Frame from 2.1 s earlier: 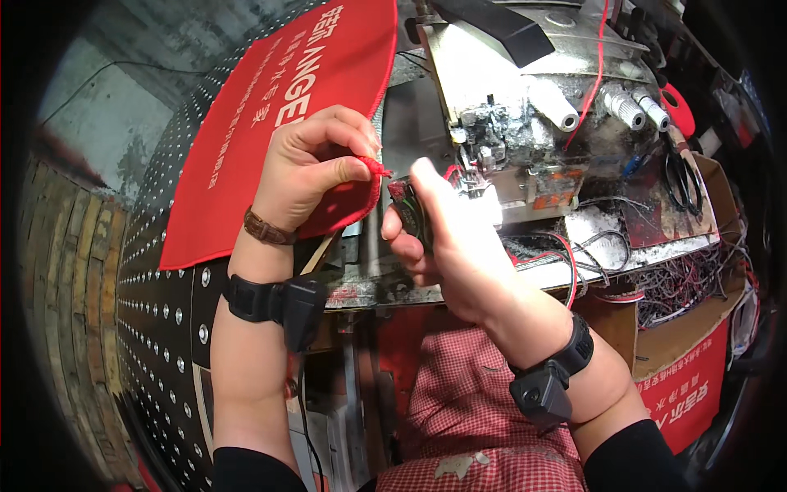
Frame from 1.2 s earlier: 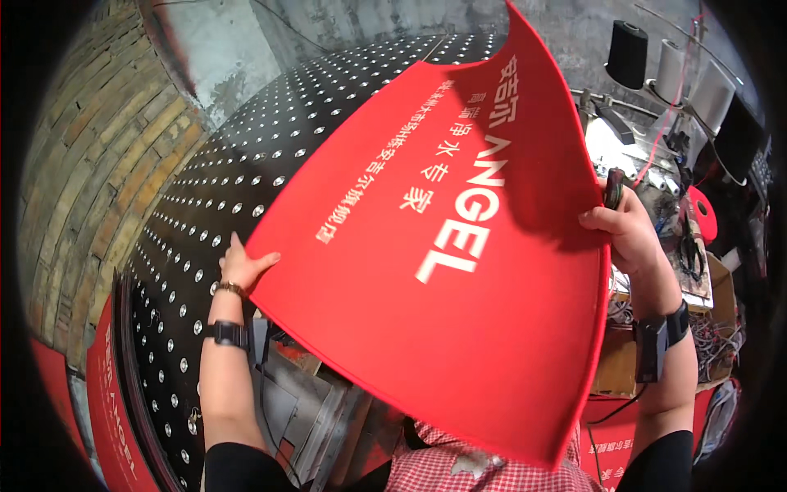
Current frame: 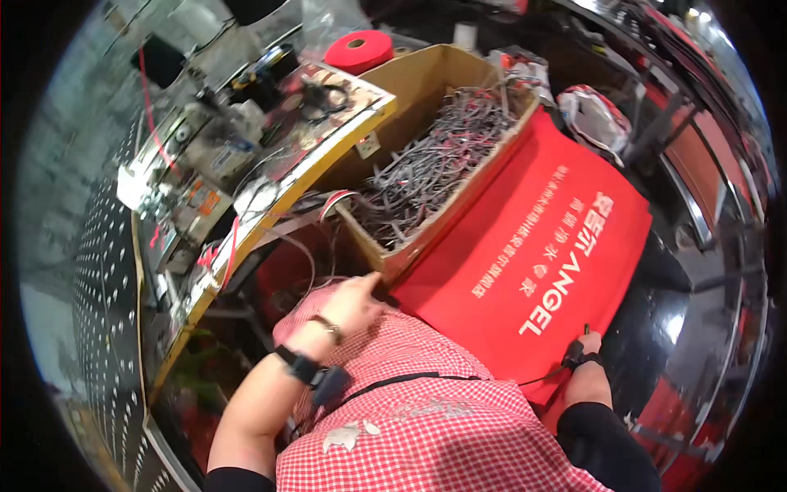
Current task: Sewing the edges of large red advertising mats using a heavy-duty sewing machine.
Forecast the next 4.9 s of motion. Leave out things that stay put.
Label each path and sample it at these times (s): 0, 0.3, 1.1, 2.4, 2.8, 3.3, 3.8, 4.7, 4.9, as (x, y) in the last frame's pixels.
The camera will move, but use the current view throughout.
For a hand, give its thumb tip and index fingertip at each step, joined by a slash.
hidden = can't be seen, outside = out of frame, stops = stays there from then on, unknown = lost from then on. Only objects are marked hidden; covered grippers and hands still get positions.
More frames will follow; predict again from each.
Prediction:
red ANGEL advertising mat: (541, 252) (447, 203) stops
red ANGEL advertising mat: hidden hidden hidden (217, 427) (206, 411) (193, 383) (170, 344) (136, 282) (126, 278)
small dark thread snips: (587, 332) hidden hidden (193, 266) (188, 258) (201, 285) (213, 297) (191, 239) (183, 244)
left hand: (377, 306)/(379, 273) (168, 429)/(152, 423) unknown
right hand: (582, 337)/(584, 338) (555, 309)/(560, 298) (254, 335)/(262, 319) (178, 289)/(176, 260) (177, 277)/(175, 251) (188, 301)/(178, 274) (199, 319)/(189, 296) (178, 253)/(179, 248) (174, 249)/(170, 239)

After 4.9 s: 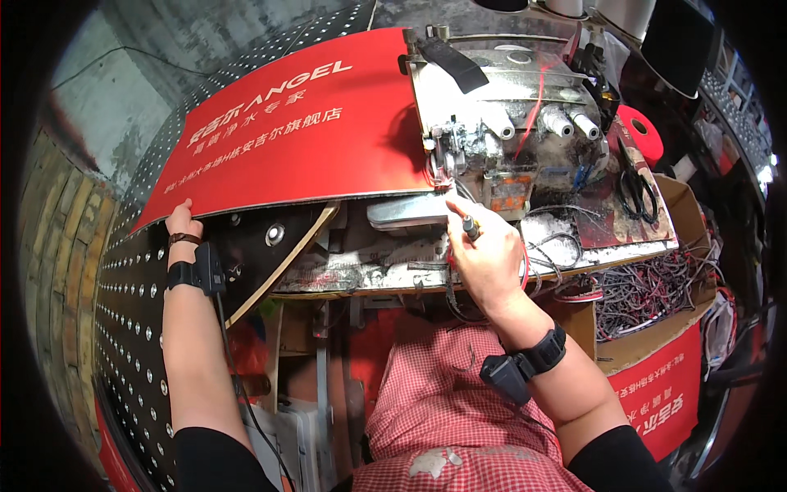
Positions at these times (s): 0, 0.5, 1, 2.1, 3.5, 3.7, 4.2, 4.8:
red ANGEL advertising mat: (299, 123) (263, 254) (264, 317) (274, 290) (295, 280) (298, 246) (301, 202) (314, 137)
small dark thread snips: (471, 229) (286, 418) (494, 196) (473, 341) (476, 399) (483, 397) (513, 408) (510, 273)
left hand: (186, 198)/(184, 196) (166, 423)/(127, 369) (159, 445)/(167, 423) (169, 428)/(178, 399) (190, 417)/(185, 398) (193, 392)/(181, 376) (170, 334)/(156, 321) (181, 236)/(172, 226)
right hand: (455, 221)/(456, 201) (274, 415)/(274, 383) (449, 191)/(455, 181) (428, 365)/(443, 285) (441, 407)/(447, 349) (445, 408)/(449, 350) (464, 415)/(462, 386) (477, 266)/(476, 256)

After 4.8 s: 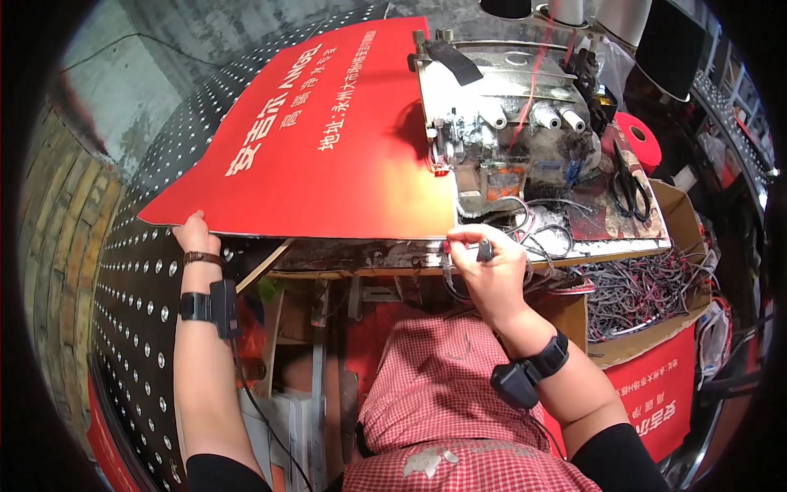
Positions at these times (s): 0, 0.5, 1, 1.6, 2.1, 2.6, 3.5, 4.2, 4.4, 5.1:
red ANGEL advertising mat: (322, 123) (318, 102) (254, 254) (281, 316) (298, 265) (301, 243) (302, 147) (297, 107) (269, 212) (272, 316)
small dark thread snips: (484, 251) (462, 226) (355, 385) (454, 239) (472, 295) (480, 344) (490, 276) (465, 237) (325, 356) (451, 196)
left hand: (198, 208)/(188, 199) (204, 173)/(195, 167) (193, 372)/(164, 347) (159, 424)/(168, 403) (177, 387)/(183, 361) (160, 336)/(172, 324) (187, 228)/(187, 221) (173, 188)/(153, 175) (186, 366)/(148, 306) (160, 452)/(163, 432)
right hand: (457, 242)/(456, 235) (448, 218)/(453, 192) (319, 394)/(314, 384) (434, 241)/(436, 205) (447, 285)/(454, 245) (445, 337)/(456, 292) (462, 265)/(464, 256) (445, 218)/(448, 194) (301, 345)/(297, 288) (415, 204)/(431, 167)

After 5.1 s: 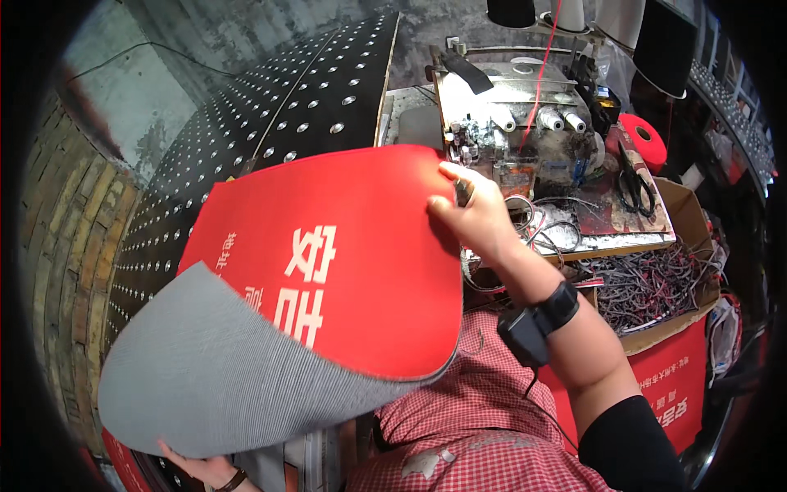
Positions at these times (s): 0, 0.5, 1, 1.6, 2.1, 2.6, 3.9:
red ANGEL advertising mat: (295, 301) (314, 311) (309, 255) (297, 282) (312, 270) (325, 216) (331, 109)
small dark thread snips: (464, 192) (473, 212) (483, 290) (480, 326) (476, 352) (487, 356) (511, 307)
left hand: (157, 445)/(163, 428) (173, 464)/(174, 444) (185, 397)/(192, 374) (194, 431)/(106, 326) (199, 413)/(202, 390) (225, 349)/(220, 336) (246, 171)/(239, 166)
right hand: (432, 199)/(445, 168) (456, 215)/(459, 191) (445, 314)/(459, 240) (451, 348)/(452, 288) (445, 367)/(453, 300) (451, 364)/(456, 304) (483, 295)/(476, 278)

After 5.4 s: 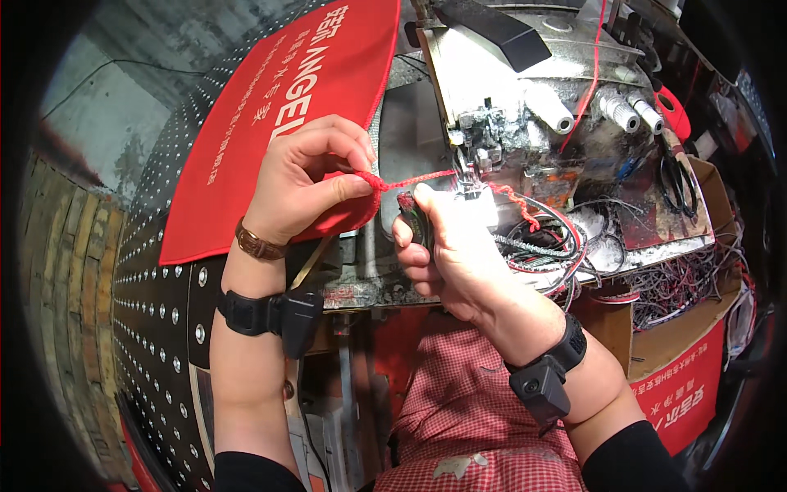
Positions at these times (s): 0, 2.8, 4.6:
red ANGEL advertising mat: (283, 105) (658, 334) hidden

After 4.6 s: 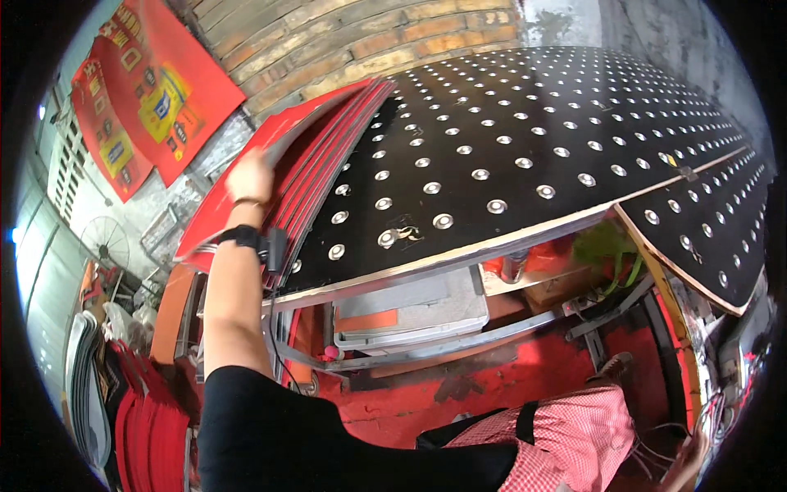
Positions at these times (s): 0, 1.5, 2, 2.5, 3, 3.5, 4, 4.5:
red ANGEL advertising mat: (277, 154) (645, 326) (662, 312) (688, 294) (720, 276) (735, 251) (724, 216) (724, 314)
small dark thread snips: hidden (723, 406) (699, 436) (690, 458) hidden hidden (730, 405) (704, 422)
left hand: (266, 158)/(264, 160) (404, 225)/(419, 213) (455, 214)/(467, 208) (518, 189)/(522, 179) (582, 160)/(582, 160) (623, 149)/(620, 141) (654, 140)/(644, 127) (603, 168)/(590, 100)
right hand: (694, 442)/(696, 436) (727, 389)/(722, 383) (702, 415)/(709, 404) (693, 435)/(708, 420) (693, 449)/(698, 442) (724, 404)/(725, 401) unknown

